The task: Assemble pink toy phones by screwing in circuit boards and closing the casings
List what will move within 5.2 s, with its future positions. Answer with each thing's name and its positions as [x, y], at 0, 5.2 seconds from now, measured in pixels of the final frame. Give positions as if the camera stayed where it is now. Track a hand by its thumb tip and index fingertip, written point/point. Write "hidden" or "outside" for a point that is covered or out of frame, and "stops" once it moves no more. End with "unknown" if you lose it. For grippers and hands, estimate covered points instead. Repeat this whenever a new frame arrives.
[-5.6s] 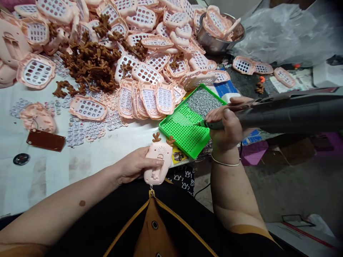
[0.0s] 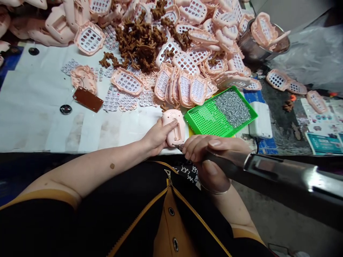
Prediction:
pink toy phone with brown antlers: [174, 128] [33, 167]
left hand: [179, 121]/[175, 118] [10, 149]/[41, 146]
right hand: [202, 165]/[200, 156] [120, 148]/[123, 144]

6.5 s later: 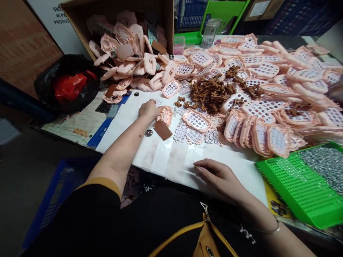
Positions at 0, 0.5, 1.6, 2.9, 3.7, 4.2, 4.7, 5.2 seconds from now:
pink phone back casing: [165, 115] [165, 111] [229, 148] [205, 177] [205, 172] [207, 171] [207, 173] [210, 185]
brown and green circuit board: [163, 130] [166, 129] [203, 172] [226, 206] [215, 198] [220, 194] hidden hidden
small round black speaker: [148, 133] [148, 133] hidden [194, 158] [201, 151] [196, 153] [202, 157] [200, 157]
left hand: [164, 107]/[156, 104] [161, 104]/[160, 109] [237, 195]/[237, 122] [213, 178]/[219, 165] [209, 171]/[218, 161] [211, 171]/[220, 157] [209, 171]/[216, 167] [215, 182]/[221, 176]
right hand: [198, 168]/[194, 166] [164, 129]/[172, 116] [212, 150]/[197, 157] [223, 184]/[219, 179] [220, 172]/[215, 165] [223, 172]/[215, 163] [231, 176]/[233, 173] [233, 178]/[229, 173]

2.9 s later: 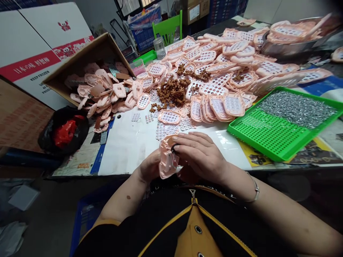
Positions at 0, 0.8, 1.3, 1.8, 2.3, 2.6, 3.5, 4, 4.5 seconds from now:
pink phone back casing: [168, 157] [171, 154] [172, 153] [174, 155] [177, 162] [178, 163] [168, 152] [177, 163] [177, 165]
brown and green circuit board: [186, 172] [185, 171] [188, 167] hidden hidden hidden [190, 160] [199, 144] [197, 145]
small round black speaker: [174, 148] [179, 141] [176, 145] [180, 145] [178, 147] [177, 149] [161, 140] [175, 149] [179, 151]
left hand: [164, 154]/[179, 145] [165, 151]/[180, 143] [165, 150]/[181, 139] [167, 152]/[182, 148] [171, 157]/[185, 153] [174, 158]/[185, 155] [170, 144]/[170, 139] [181, 155]/[182, 150] [181, 158]/[184, 149]
right hand: [182, 157]/[172, 153] [181, 150]/[177, 146] [181, 148]/[178, 145] [187, 149]/[185, 146] [187, 150]/[182, 147] [186, 151]/[180, 147] [192, 163]/[184, 145] [198, 144]/[193, 133] [202, 148]/[199, 143]

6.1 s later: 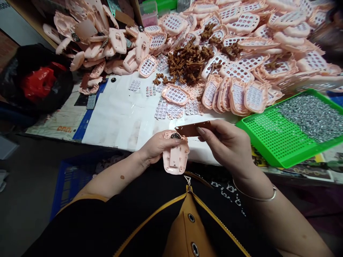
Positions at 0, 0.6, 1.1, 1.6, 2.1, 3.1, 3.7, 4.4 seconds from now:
pink phone back casing: [176, 153] [174, 148] [173, 147] [173, 144] [173, 144] [171, 147] stops
brown and green circuit board: [193, 129] [179, 149] [179, 148] [177, 147] [178, 146] [176, 147] [180, 148] [172, 150]
small round black speaker: [175, 136] [171, 133] [171, 132] [170, 130] [170, 131] [169, 132] stops
left hand: [186, 142]/[185, 141] [183, 138]/[182, 134] [181, 137]/[179, 130] [180, 136]/[177, 127] [179, 136]/[176, 127] [177, 137]/[179, 129] [175, 139]/[181, 132] [175, 141]/[180, 134]
right hand: [199, 130]/[196, 130] [191, 157]/[182, 153] [190, 156]/[182, 153] [187, 157]/[179, 154] [187, 156]/[178, 152] [185, 156]/[179, 152] [187, 157]/[180, 150] [170, 171]/[169, 148]

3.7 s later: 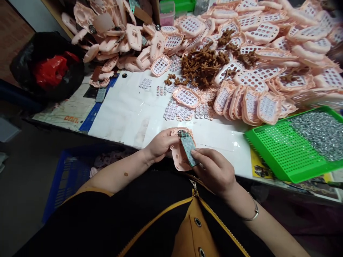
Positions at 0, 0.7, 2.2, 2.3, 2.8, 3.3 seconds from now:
brown and green circuit board: [189, 150] [181, 151] [184, 147] stops
left hand: [186, 140]/[192, 134] [185, 142]/[190, 136] [192, 145]/[195, 134] [192, 144]/[195, 134] [192, 145]/[194, 133] [194, 144]/[194, 132]
right hand: [196, 160]/[190, 152] [177, 172]/[180, 149] [179, 159]/[185, 135] [179, 158]/[185, 134] [179, 158]/[185, 134] [192, 147]/[186, 134]

